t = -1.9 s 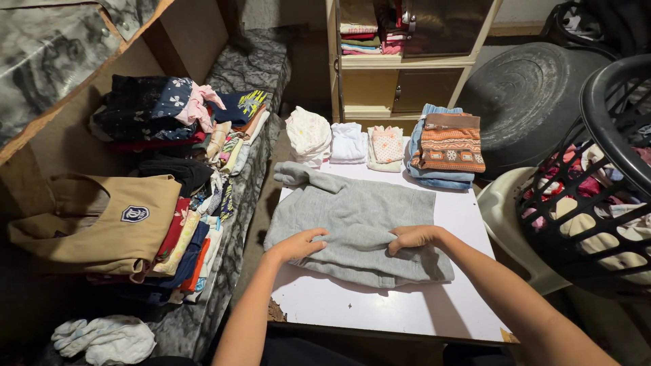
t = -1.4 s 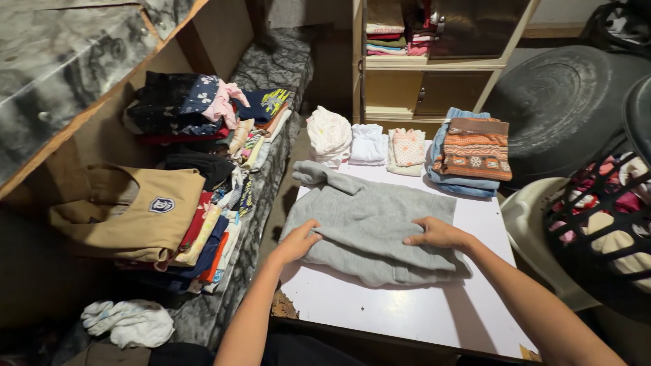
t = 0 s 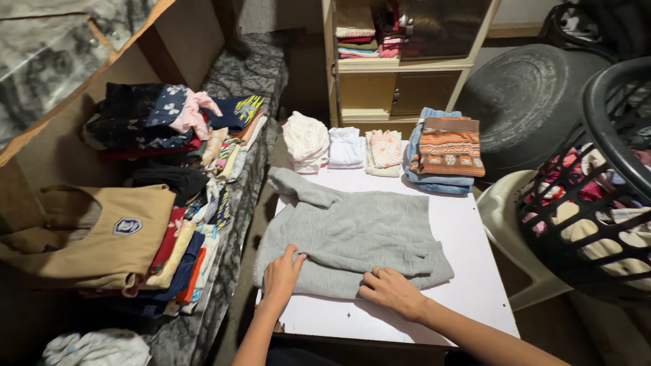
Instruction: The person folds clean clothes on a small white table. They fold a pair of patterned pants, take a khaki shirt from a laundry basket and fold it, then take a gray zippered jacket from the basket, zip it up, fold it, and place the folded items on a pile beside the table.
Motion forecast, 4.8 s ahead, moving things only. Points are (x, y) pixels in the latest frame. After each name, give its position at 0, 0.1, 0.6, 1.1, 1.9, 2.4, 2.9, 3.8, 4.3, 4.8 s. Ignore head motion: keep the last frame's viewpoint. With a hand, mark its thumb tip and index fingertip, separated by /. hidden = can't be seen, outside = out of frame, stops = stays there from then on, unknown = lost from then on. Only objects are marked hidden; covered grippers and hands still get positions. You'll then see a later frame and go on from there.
gray zippered jacket: (348, 240) (348, 240) (345, 236) (353, 240) (347, 232) (340, 252) (354, 252) (352, 251) (347, 252) (351, 258)
left hand: (305, 256)/(295, 252) (304, 256)/(294, 253) (296, 265)/(298, 264) (281, 202)/(282, 204) (286, 187)/(286, 172) (270, 269)/(274, 252) (296, 303)/(301, 293) (292, 228)/(302, 219) (292, 230)/(289, 220) (288, 247)/(305, 244)
right hand: (377, 295)/(370, 292) (381, 307)/(370, 296) (412, 277)/(407, 272) (407, 215)/(408, 211) (413, 206)/(408, 192) (427, 257)/(407, 244) (312, 300)/(311, 272) (352, 286)/(344, 272) (352, 292)/(342, 269) (330, 318)/(332, 297)

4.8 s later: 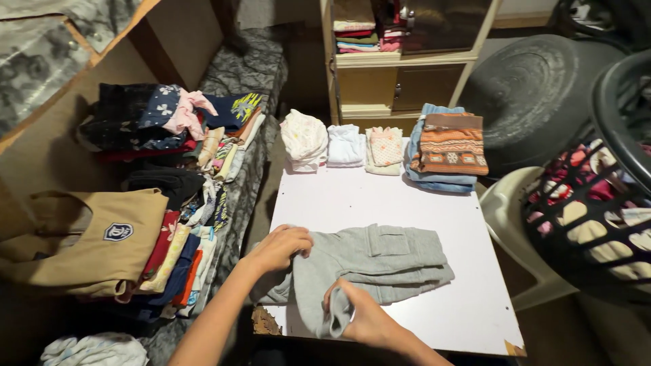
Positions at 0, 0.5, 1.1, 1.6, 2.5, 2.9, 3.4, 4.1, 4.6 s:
left hand: (289, 254)/(306, 250) (317, 243)/(307, 244) (322, 239)/(317, 233) (320, 258)/(319, 238) (310, 292)/(301, 286) (300, 291)/(290, 296) (300, 289)/(269, 270) (276, 251)/(291, 240) (283, 248)/(282, 232)
right hand: (330, 330)/(333, 307) (407, 249)/(412, 246) (390, 239)/(393, 231) (375, 262)/(376, 235) (322, 261)/(319, 239) (328, 265)/(318, 244) (334, 287)/(313, 270) (368, 294)/(350, 271) (383, 307)/(356, 274)

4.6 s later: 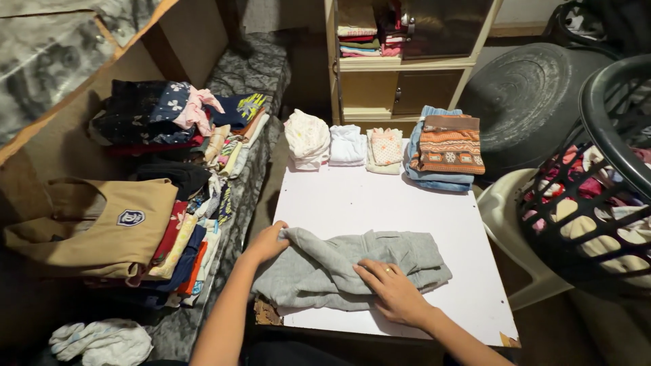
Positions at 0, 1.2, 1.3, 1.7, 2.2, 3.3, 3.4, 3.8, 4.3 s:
gray zippered jacket: (349, 267) (350, 274) (349, 274) (352, 271) (314, 270) (312, 268) (312, 268) (299, 247) (332, 259)
left hand: (287, 243)/(286, 228) (318, 256)/(307, 253) (317, 259)/(310, 249) (373, 317)/(356, 267) (373, 308)/(356, 267) (298, 272)/(291, 270) (298, 274)/(291, 273) (270, 268)/(289, 260) (294, 279)/(294, 275)
right hand: (383, 299)/(358, 267) (400, 254)/(414, 242) (401, 257)/(416, 240) (406, 261)/(424, 252) (338, 237)/(347, 227) (359, 249)/(361, 253) (340, 261)/(345, 261) (322, 292)/(316, 257) (362, 301)/(335, 283)

